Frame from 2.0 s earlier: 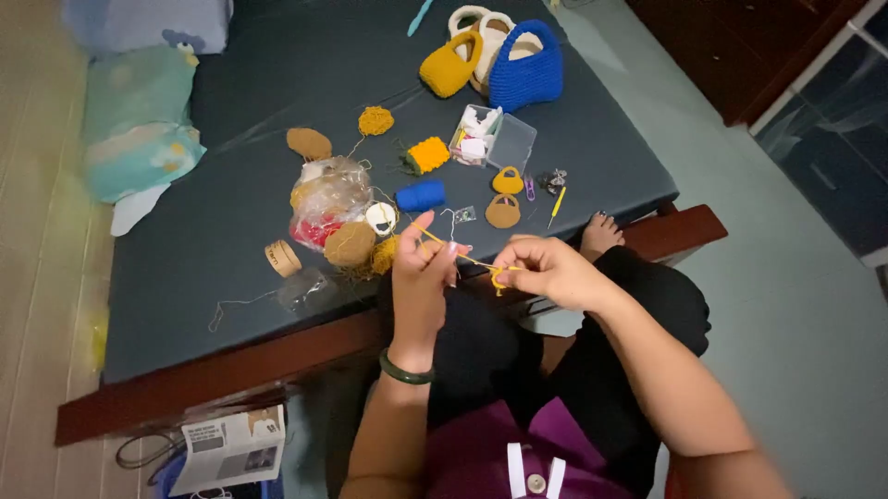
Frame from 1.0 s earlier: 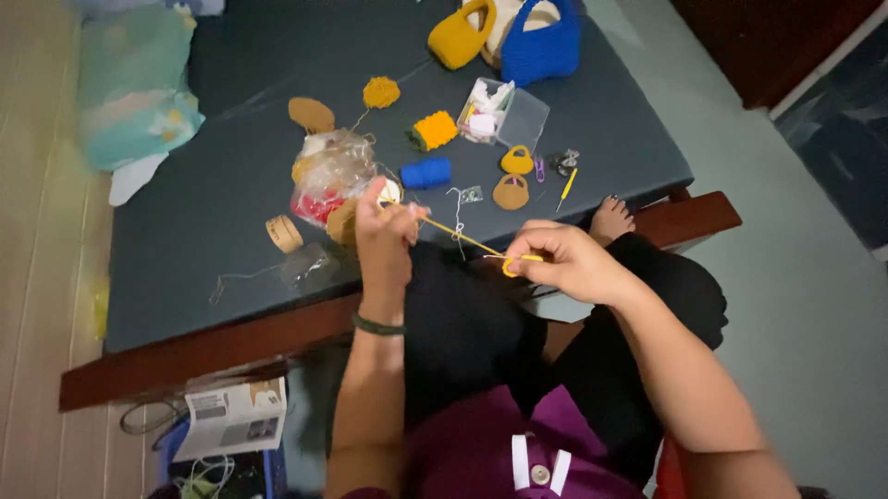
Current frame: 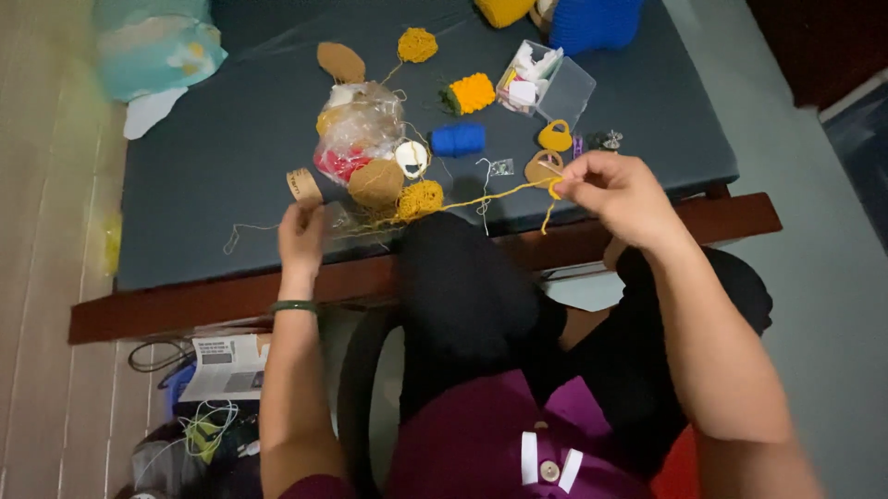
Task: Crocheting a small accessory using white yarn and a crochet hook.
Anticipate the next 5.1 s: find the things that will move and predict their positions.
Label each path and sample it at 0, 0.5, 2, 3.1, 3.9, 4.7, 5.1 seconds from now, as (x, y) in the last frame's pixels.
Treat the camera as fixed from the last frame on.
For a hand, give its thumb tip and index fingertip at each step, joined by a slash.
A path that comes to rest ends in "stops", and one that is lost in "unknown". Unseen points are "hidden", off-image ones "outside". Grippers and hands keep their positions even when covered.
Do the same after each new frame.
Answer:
yellow-handled crochet hook: (559, 172) (523, 230) (523, 192) (542, 266) (543, 288) (521, 265) (516, 270)
small yellow crochet piece: (555, 189) (525, 238) (512, 202) (532, 280) (529, 302) (511, 273) (506, 280)
white yarn strand: (486, 194) (486, 194) (458, 279) (519, 292) (518, 291) (491, 281) (485, 265)
left hand: (318, 205)/(318, 201) (403, 173)/(407, 176) (495, 283)/(495, 276) (519, 341)/(525, 326) (500, 288)/(503, 289) (473, 260)/(476, 272) (470, 256)/(475, 265)
right hand: (563, 187)/(560, 185) (534, 240)/(531, 233) (520, 200)/(517, 201) (531, 280)/(532, 282) (528, 300)/(532, 303) (526, 274)/(518, 268) (520, 278)/(511, 274)

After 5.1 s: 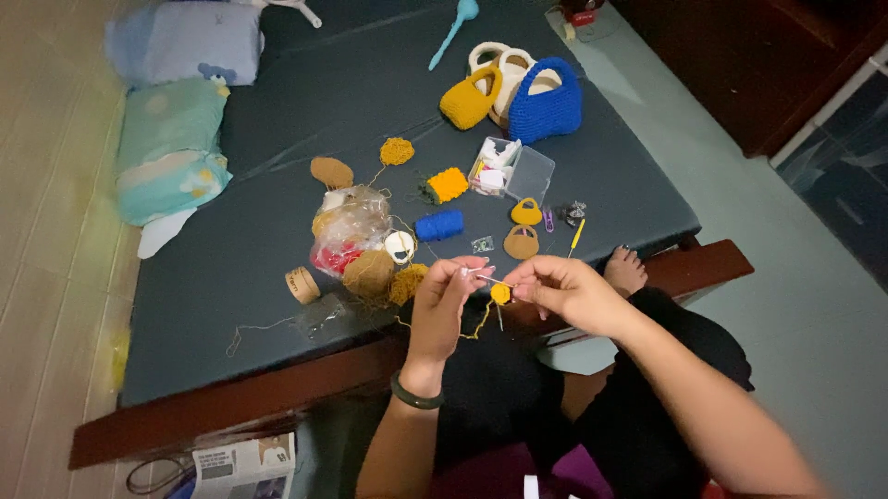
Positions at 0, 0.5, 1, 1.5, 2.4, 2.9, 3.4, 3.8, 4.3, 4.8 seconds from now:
yellow-handled crochet hook: (511, 284) (518, 281) (522, 292) (522, 294) (527, 300) (522, 301) (520, 299) (516, 301) (518, 306) (519, 309)
small yellow crochet piece: (501, 294) (502, 288) (507, 301) (507, 304) (518, 311) (514, 312) stops
white yarn strand: (477, 276) (493, 278) (496, 295) (497, 302) (504, 309) (500, 314) (496, 314) (491, 315) (495, 321) (495, 322)
left hand: (465, 270)/(470, 279) (489, 284)/(480, 298) (494, 298)/(480, 309) (486, 297)/(496, 297) (488, 310)/(485, 313) (482, 302)/(487, 292) (499, 308)/(499, 295) (497, 310)/(493, 285) (485, 308)/(489, 280) (494, 318)/(484, 263)
right hand: (515, 292)/(505, 288) (521, 289)/(509, 276) (526, 299)/(511, 290) (527, 301)/(508, 290) (538, 299)/(516, 299) (535, 299)/(513, 298) (525, 300)/(504, 298) (526, 305)/(499, 297) (533, 305)/(501, 308) (531, 304)/(501, 306)

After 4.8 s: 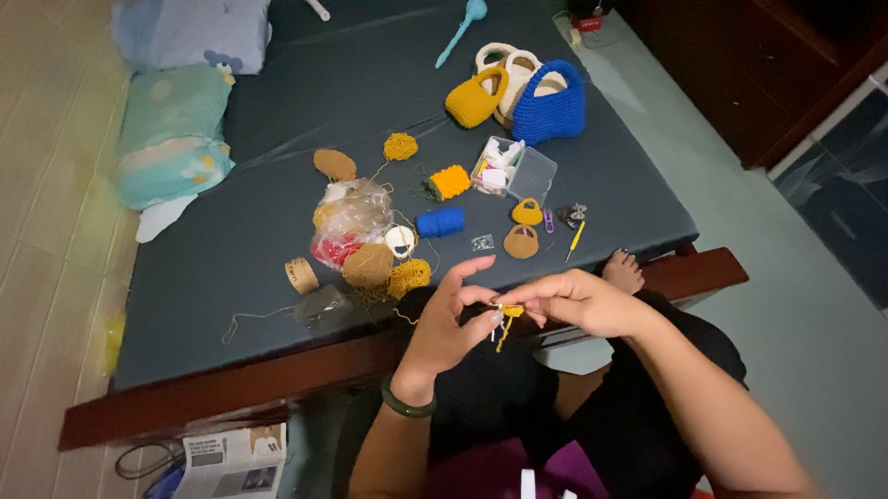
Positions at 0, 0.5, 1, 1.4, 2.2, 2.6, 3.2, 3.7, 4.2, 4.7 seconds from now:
small yellow crochet piece: (512, 310) (511, 311) (517, 317) (511, 318) (517, 303) (492, 296) (490, 300) (483, 298) (483, 299) (498, 296)
white yarn strand: (497, 317) (497, 315) (499, 316) (496, 322) (495, 292) (498, 321) (487, 293) (486, 291) (488, 295) (489, 288)
left hand: (496, 312)/(488, 258) (490, 309)/(471, 245) (494, 317)/(480, 280) (484, 307)/(501, 306) (513, 322)/(497, 292) (502, 299)/(492, 299) (493, 306)/(494, 299) (488, 303)/(488, 296) (487, 302)/(490, 301) (504, 301)/(495, 295)
right hand: (533, 300)/(503, 302) (534, 302)/(501, 304) (535, 305)/(502, 306) (531, 304)/(499, 304) (544, 296)/(510, 294) (529, 299)/(494, 289) (520, 294)/(498, 281) (525, 289)/(508, 287) (528, 295)/(511, 293) (518, 294)/(495, 284)

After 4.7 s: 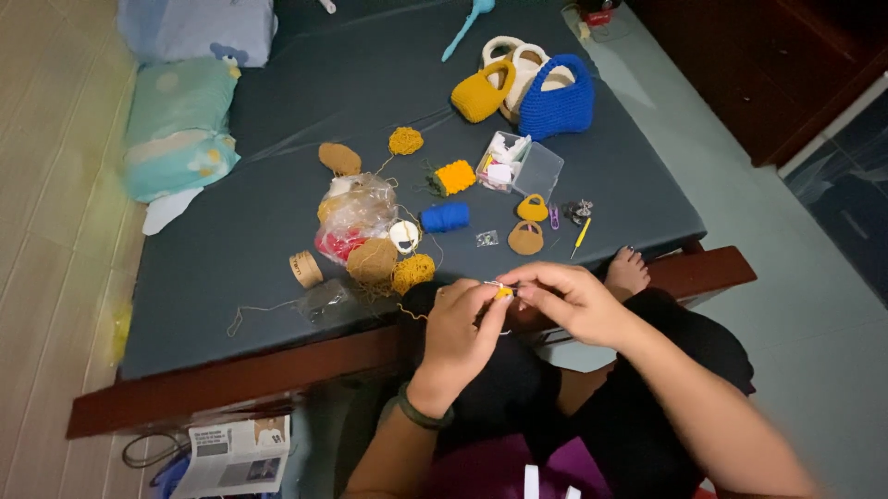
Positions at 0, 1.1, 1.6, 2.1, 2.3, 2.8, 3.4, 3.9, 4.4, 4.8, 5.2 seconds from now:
yellow-handled crochet hook: (524, 290) (543, 307) (549, 300) (546, 296) (541, 303) (539, 302) (536, 299) (532, 302) (532, 299) (531, 299) (542, 304)
small yellow crochet piece: (502, 292) (536, 325) (540, 318) (531, 314) (524, 320) (522, 320) (517, 316) (514, 318) (512, 314) (512, 314) (525, 322)
white yarn strand: (494, 284) (519, 314) (524, 313) (513, 308) (507, 316) (499, 317) (505, 307) (497, 310) (493, 306) (498, 306) (500, 314)
left hand: (509, 298)/(500, 292) (512, 324)/(514, 324) (506, 334)/(513, 339) (511, 331)/(503, 332) (494, 313)/(469, 343) (518, 325)/(512, 290) (501, 310)/(505, 315) (495, 315)/(488, 315) (484, 311)/(484, 302) (491, 312)/(493, 284) (465, 318)/(483, 320)
right hand: (523, 291)/(499, 281) (535, 324)/(531, 329) (540, 312)/(540, 315) (532, 304)/(533, 309) (522, 309)/(523, 317) (522, 312)/(525, 318) (518, 307)/(522, 315) (518, 306)/(523, 313) (518, 302)/(524, 310) (518, 304)/(518, 312) (522, 313)/(524, 322)

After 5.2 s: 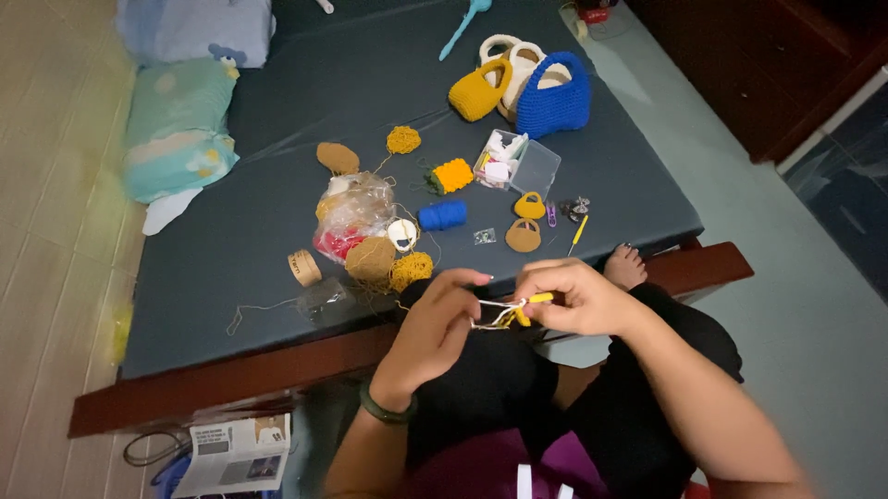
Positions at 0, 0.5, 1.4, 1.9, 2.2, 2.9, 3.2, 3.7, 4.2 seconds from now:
yellow-handled crochet hook: (538, 298) (532, 301) (526, 297) (525, 294) (523, 290) (521, 287) (524, 287) (525, 290) (531, 284)
small yellow crochet piece: (522, 316) (516, 316) (508, 308) (508, 306) (508, 298) (504, 297) (504, 293) (497, 292) (510, 296)
white yarn strand: (497, 308) (499, 298) (493, 291) (494, 290) (498, 286) (492, 281) (494, 280) (484, 278) (497, 288)
left hand: (462, 312)/(480, 314) (492, 297)/(509, 291) (497, 315)/(504, 297) (501, 307)/(503, 304) (518, 316)/(505, 299) (503, 301)/(505, 289) (512, 307)/(504, 289) (500, 296)/(499, 291) (508, 307)/(497, 301)
right hand: (518, 307)/(521, 316) (516, 305)/(514, 314) (518, 300)/(532, 310) (517, 296)/(531, 304) (519, 297)/(528, 296) (512, 293)/(517, 292) (518, 294)/(521, 293) (516, 301)/(515, 289) (514, 289)/(515, 291)

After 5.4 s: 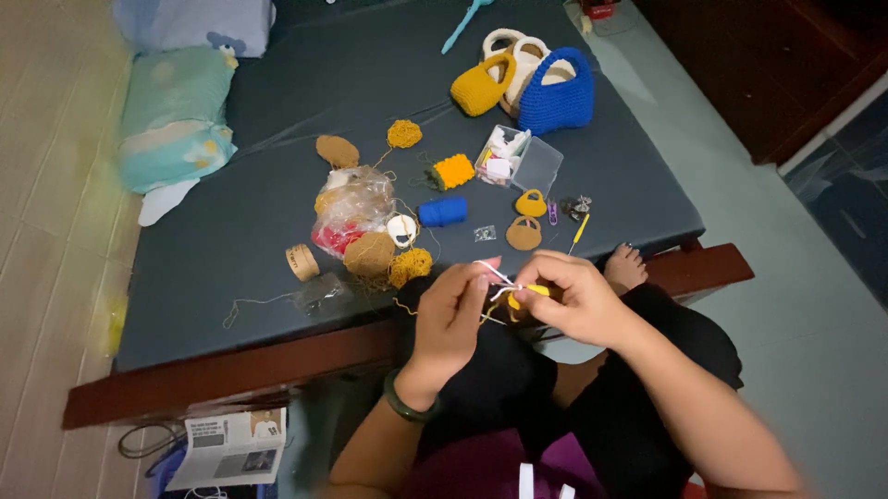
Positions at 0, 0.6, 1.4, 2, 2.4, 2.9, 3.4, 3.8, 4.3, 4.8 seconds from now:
yellow-handled crochet hook: (536, 290) (530, 287) (516, 288) (518, 287) (517, 287) (515, 285) (516, 284) (517, 285) (518, 286) (533, 280)
small yellow crochet piece: (513, 301) (505, 296) (494, 292) (497, 293) (506, 299) (499, 296) (494, 293) stops
white yarn strand: (497, 276) (486, 271) (485, 270) (489, 268) (482, 266) (478, 262) (480, 262) stops
left hand: (481, 273)/(502, 269) (494, 286)/(493, 263) (503, 290)/(498, 251) (508, 298)/(502, 250) (501, 293)/(489, 244) (494, 297)/(482, 243) (494, 299)/(485, 242) stops
right hand: (517, 293)/(519, 296) (517, 293)/(508, 295) (522, 294)/(508, 275) (511, 291)/(497, 287) (518, 288)/(503, 291) (518, 286)/(499, 278) stops

